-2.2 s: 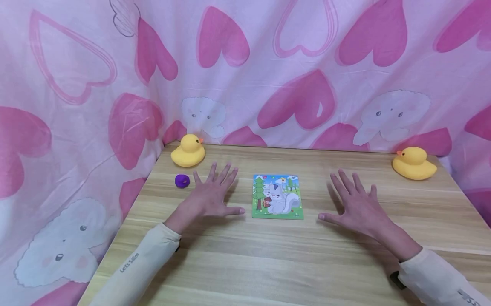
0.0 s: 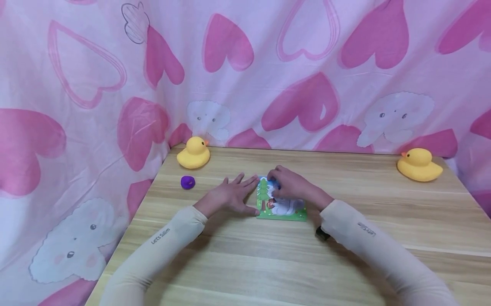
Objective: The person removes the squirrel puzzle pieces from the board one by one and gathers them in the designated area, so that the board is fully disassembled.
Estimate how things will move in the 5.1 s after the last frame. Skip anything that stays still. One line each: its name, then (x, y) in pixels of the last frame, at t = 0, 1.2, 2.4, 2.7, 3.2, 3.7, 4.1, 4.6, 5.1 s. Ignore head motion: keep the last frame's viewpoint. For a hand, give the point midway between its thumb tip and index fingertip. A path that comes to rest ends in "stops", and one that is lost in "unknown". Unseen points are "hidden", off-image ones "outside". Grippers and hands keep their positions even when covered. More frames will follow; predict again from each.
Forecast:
puzzle piece with green treetop: (268, 184) (269, 183) (315, 182) (319, 183) stops
right hand: (271, 188) (269, 185) (317, 182) (322, 184) (316, 179) (292, 185) (281, 189) stops

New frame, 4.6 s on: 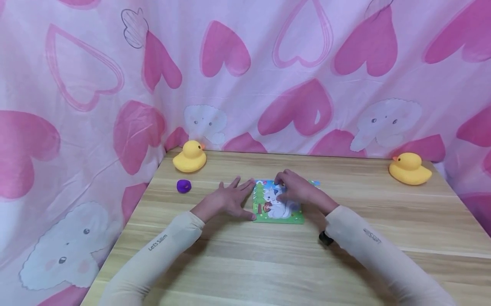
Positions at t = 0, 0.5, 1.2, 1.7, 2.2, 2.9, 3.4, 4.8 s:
puzzle piece with blue sky: (277, 187) (277, 187) (276, 187) (277, 185) (287, 179) (323, 180) (333, 185) (334, 188)
right hand: (277, 192) (277, 191) (278, 189) (277, 189) (288, 181) (324, 183) (335, 187) (292, 194)

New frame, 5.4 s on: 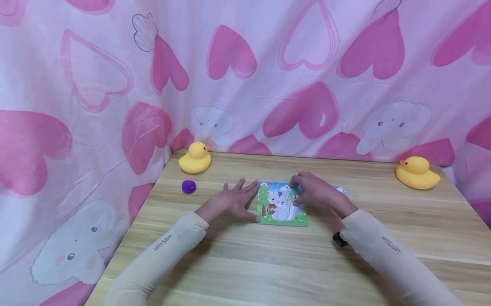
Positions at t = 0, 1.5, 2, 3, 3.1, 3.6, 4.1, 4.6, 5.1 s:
puzzle piece with flower and trees: (295, 190) (299, 186) (331, 182) (354, 192) stops
right hand: (293, 196) (303, 187) (334, 184) (358, 192) (357, 189) (330, 184) (297, 191) (273, 200) (268, 204)

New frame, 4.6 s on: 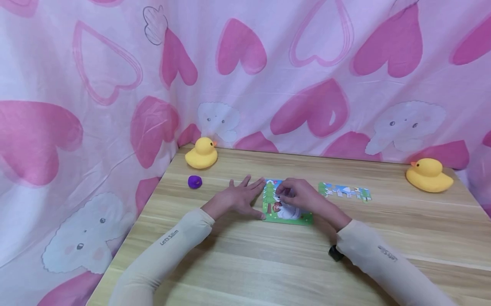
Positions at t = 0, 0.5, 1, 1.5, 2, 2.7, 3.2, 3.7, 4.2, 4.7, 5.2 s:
puzzle piece with tree and squirrel cheek: (275, 200) (275, 200) (274, 198) (273, 197) (274, 197) (298, 196) (324, 198) (327, 203) stops
right hand: (280, 199) (274, 203) (273, 202) (273, 201) (270, 202) (298, 200) (325, 202) (328, 207) (329, 205) (309, 199) (289, 203)

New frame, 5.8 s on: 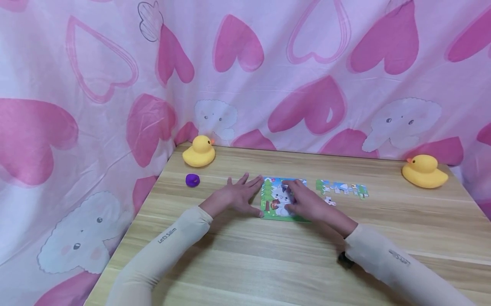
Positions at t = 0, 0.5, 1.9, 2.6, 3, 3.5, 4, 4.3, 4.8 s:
puzzle piece with squirrel face: (286, 198) (287, 197) (288, 196) (322, 192) (342, 198) (348, 205) stops
right hand: (284, 195) (285, 197) (289, 193) (324, 193) (345, 198) (349, 206) (344, 202) (326, 204) (301, 205)

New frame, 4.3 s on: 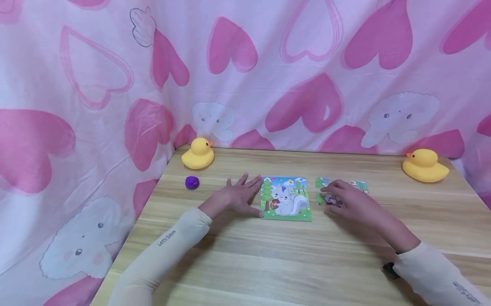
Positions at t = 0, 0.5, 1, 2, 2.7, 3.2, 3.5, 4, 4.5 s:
puzzle piece with squirrel tail: (300, 199) (300, 199) (300, 199) (299, 198) (303, 196) (337, 196) (359, 200) (364, 205) (363, 205)
right hand: (325, 202) (300, 204) (296, 204) (296, 200) (303, 197) (341, 198) (361, 201) (366, 207) (363, 204)

